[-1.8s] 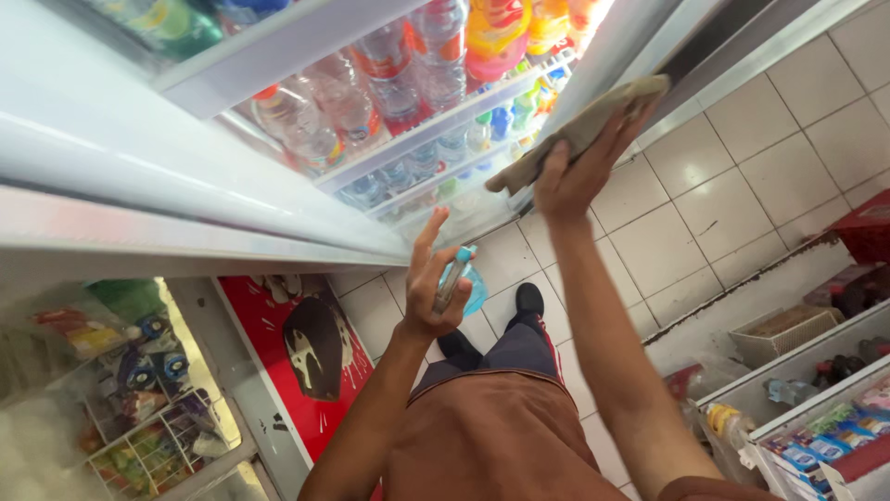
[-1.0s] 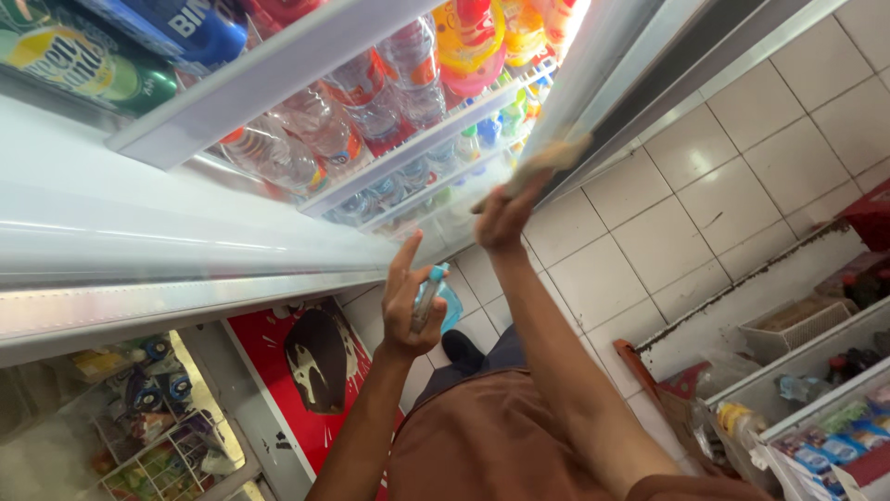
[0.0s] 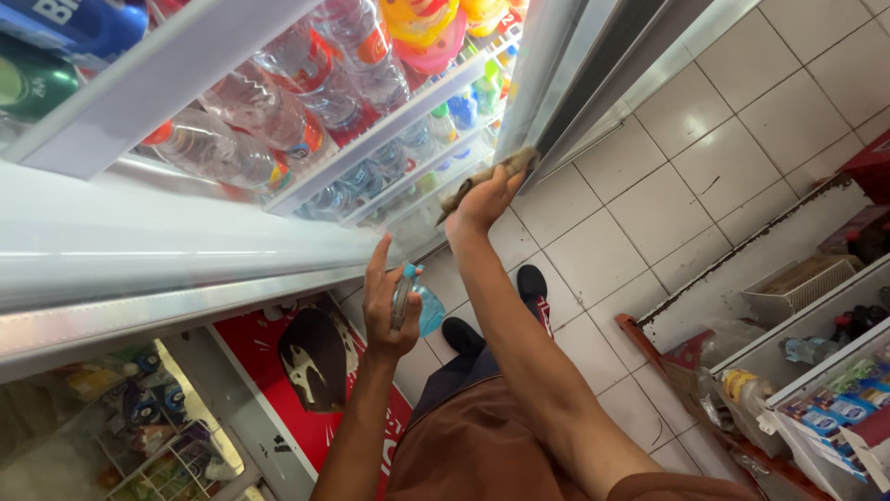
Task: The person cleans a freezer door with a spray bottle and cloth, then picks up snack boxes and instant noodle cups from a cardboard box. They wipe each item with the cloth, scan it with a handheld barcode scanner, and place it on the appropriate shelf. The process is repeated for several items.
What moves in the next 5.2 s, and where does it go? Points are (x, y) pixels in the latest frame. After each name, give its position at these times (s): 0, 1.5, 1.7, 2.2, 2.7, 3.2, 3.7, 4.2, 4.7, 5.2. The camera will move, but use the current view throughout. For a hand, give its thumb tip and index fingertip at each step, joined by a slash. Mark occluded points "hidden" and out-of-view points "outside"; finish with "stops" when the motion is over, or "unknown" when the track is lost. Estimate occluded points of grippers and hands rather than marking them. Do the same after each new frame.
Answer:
blue spray bottle: (417, 303) (352, 359) (340, 371) (342, 365) (341, 369) (369, 347) (365, 345) (412, 310) (398, 313) (424, 280)
plain olive cloth: (487, 178) (417, 225) (352, 235) (417, 221) (329, 261) (390, 261) (338, 267) (467, 194) (385, 241) (469, 211)
left hand: (416, 292)/(414, 268) (345, 352)/(351, 323) (342, 352)/(337, 323) (329, 345)/(336, 324) (328, 355)/(336, 332) (360, 335)/(359, 318) (349, 336)/(348, 313) (403, 295)/(401, 273) (377, 309)/(376, 278) (423, 266)/(421, 250)
right hand: (503, 166)/(524, 155) (447, 200)/(462, 191) (326, 280)/(382, 230) (416, 244)/(382, 252) (326, 276)/(288, 276) (382, 284)/(350, 285) (348, 294)/(323, 299) (471, 214)/(455, 199) (396, 254)/(381, 251) (478, 203)/(504, 193)

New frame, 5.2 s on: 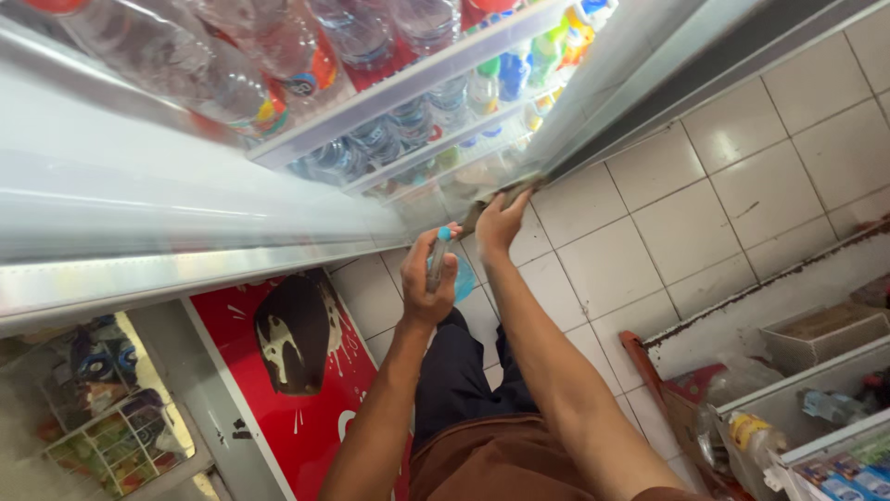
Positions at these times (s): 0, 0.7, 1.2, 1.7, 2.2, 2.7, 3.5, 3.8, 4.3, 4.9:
blue spray bottle: (451, 269) (484, 267) (423, 296) (432, 277) (407, 289) (368, 318) (428, 354) (658, 328) outside outside
plain olive cloth: (501, 196) (534, 207) (519, 173) (499, 193) (466, 208) (425, 231) (472, 246) (691, 263) outside outside
left hand: (453, 253)/(450, 233) (503, 227)/(494, 218) (427, 260)/(422, 260) (439, 255)/(433, 240) (402, 277)/(402, 261) (356, 307)/(356, 287) (434, 336)/(430, 304) (699, 298)/(715, 276) outside outside
right hand: (512, 188)/(542, 182) (537, 205)/(559, 186) (504, 183)/(550, 168) (515, 174)/(525, 159) (480, 200)/(497, 199) (432, 221)/(450, 222) (476, 271)/(487, 217) (725, 265)/(738, 226) outside outside

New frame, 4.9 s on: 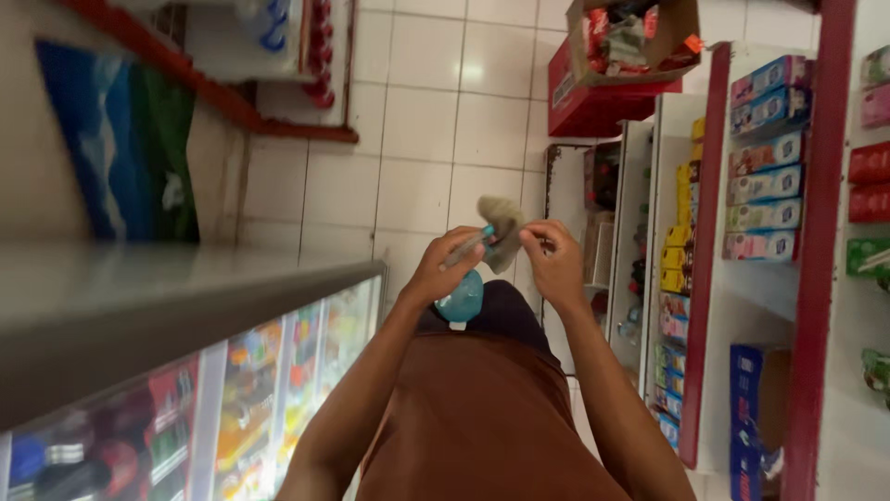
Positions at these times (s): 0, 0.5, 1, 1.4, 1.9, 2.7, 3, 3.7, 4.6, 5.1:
blue spray bottle: (462, 287) (548, 87) outside outside outside outside outside outside stops
plain olive cloth: (501, 230) (580, 99) outside outside outside outside outside outside stops
checkered cloth: (624, 45) (624, 45) (624, 45) (624, 45) (624, 45) (624, 45) (624, 45) (627, 41) (659, 46) outside
red-orange carton: (691, 45) (691, 45) (691, 45) (691, 45) (691, 45) (691, 45) (691, 45) (691, 45) (689, 48) outside
left hand: (482, 249)/(489, 240) (582, 61)/(584, 58) outside outside outside (701, 1)/outside outside outside (673, 51)/(683, 52) outside
right hand: (525, 240)/(525, 240) (612, 64)/(613, 52) outside outside outside outside outside (615, 24)/(618, 25) (673, 27)/(673, 34) outside

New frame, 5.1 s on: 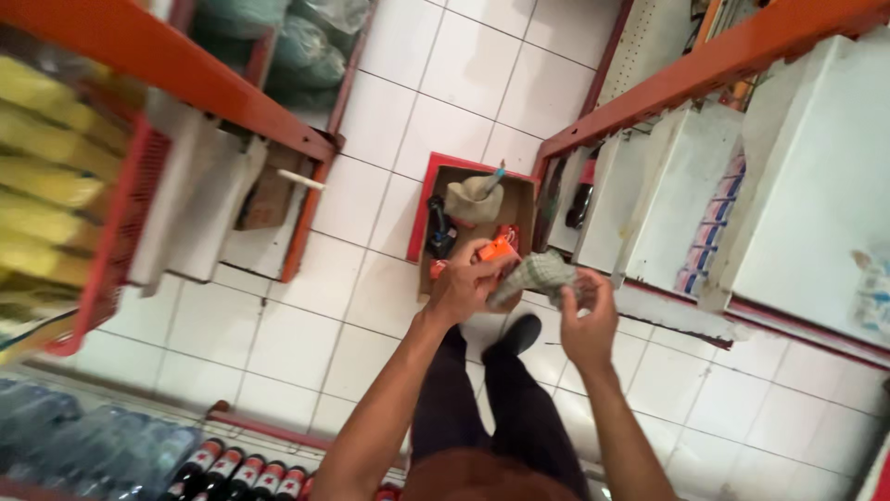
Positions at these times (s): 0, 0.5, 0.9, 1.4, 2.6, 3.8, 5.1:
checkered cloth: (540, 276) (513, 311) (533, 336) (506, 344) (480, 283) stops
black barcode scanner: (439, 227) (439, 227) hidden hidden (437, 232) (526, 340) (660, 402)
red-orange carton: (495, 253) (496, 278) (496, 311) (502, 401) (430, 277) (445, 365) (584, 434)
left hand: (495, 278)/(513, 253) (505, 335)/(492, 274) (472, 316)/(498, 269) (452, 338)/(498, 295) (406, 262)/(418, 251) (422, 346)/(442, 308) (586, 437)/(594, 338)
right hand: (565, 289)/(577, 274) (499, 378)/(540, 333) (539, 450)/(581, 408) (556, 463)/(554, 417) (432, 228)/(427, 193) (525, 446)/(503, 384) (629, 458)/(652, 438)

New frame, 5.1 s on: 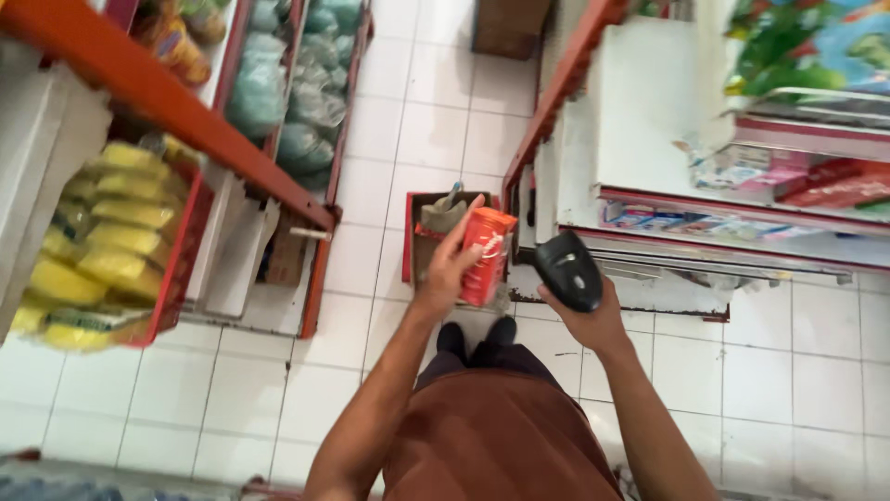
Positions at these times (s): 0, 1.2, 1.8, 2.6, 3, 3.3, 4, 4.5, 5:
black barcode scanner: (569, 271) (830, 304) (876, 277) (874, 261) (879, 257) (875, 247) (797, 263) (565, 275) (519, 282)
red-orange carton: (484, 255) (759, 244) (789, 209) (794, 183) (794, 171) (792, 162) (799, 176) (799, 176) hidden
left hand: (480, 248)/(478, 199) (824, 267)/(843, 232) (872, 240)/(866, 220) (825, 242)/(865, 230) (833, 243)/(873, 222) (831, 239)/(868, 213) (791, 262)/(810, 247) (514, 304)/(512, 304) (489, 281)/(483, 277)
right hand: (540, 294)/(552, 277) (810, 316)/(838, 298) (852, 282)/(877, 263) (850, 269)/(879, 244) (859, 264)/outside (850, 254)/(887, 229) (768, 262)/(779, 250) (553, 290)/(553, 285) (507, 286)/(507, 286)

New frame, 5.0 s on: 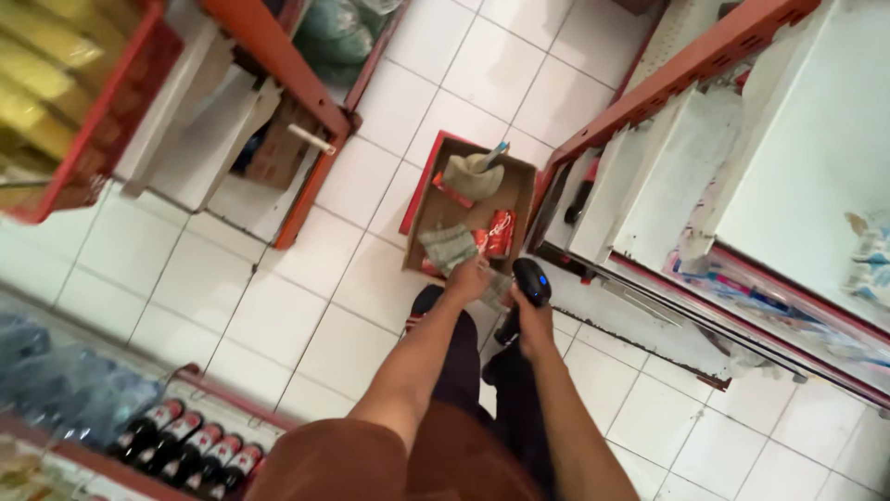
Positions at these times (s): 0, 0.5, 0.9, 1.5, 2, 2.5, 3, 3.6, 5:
checkered cloth: (451, 249) (451, 249) (465, 250) (462, 271) (519, 255) (503, 281) (470, 277) (417, 358) (550, 374)
black barcode scanner: (528, 287) (529, 285) (469, 274) (462, 297) (520, 316) (487, 366) (462, 366) (467, 378) (699, 452)
red-orange carton: (480, 241) (482, 237) (447, 239) (431, 259) (478, 275) (466, 280) (421, 247) (449, 278) (731, 384)
left hand: (494, 270)/(488, 262) (511, 242)/(492, 247) (445, 256)/(438, 262) (422, 280)/(414, 275) (451, 315)/(455, 259) (435, 298)/(460, 267) (392, 243)/(440, 249) (428, 264)/(462, 280) (688, 409)/(719, 354)
right hand: (513, 287)/(513, 285) (513, 282)/(514, 282) (462, 285)/(472, 269) (454, 317)/(465, 285) (482, 335)/(520, 276) (463, 381)/(509, 316) (453, 388)/(466, 332) (465, 411)/(472, 347) (664, 439)/(704, 434)

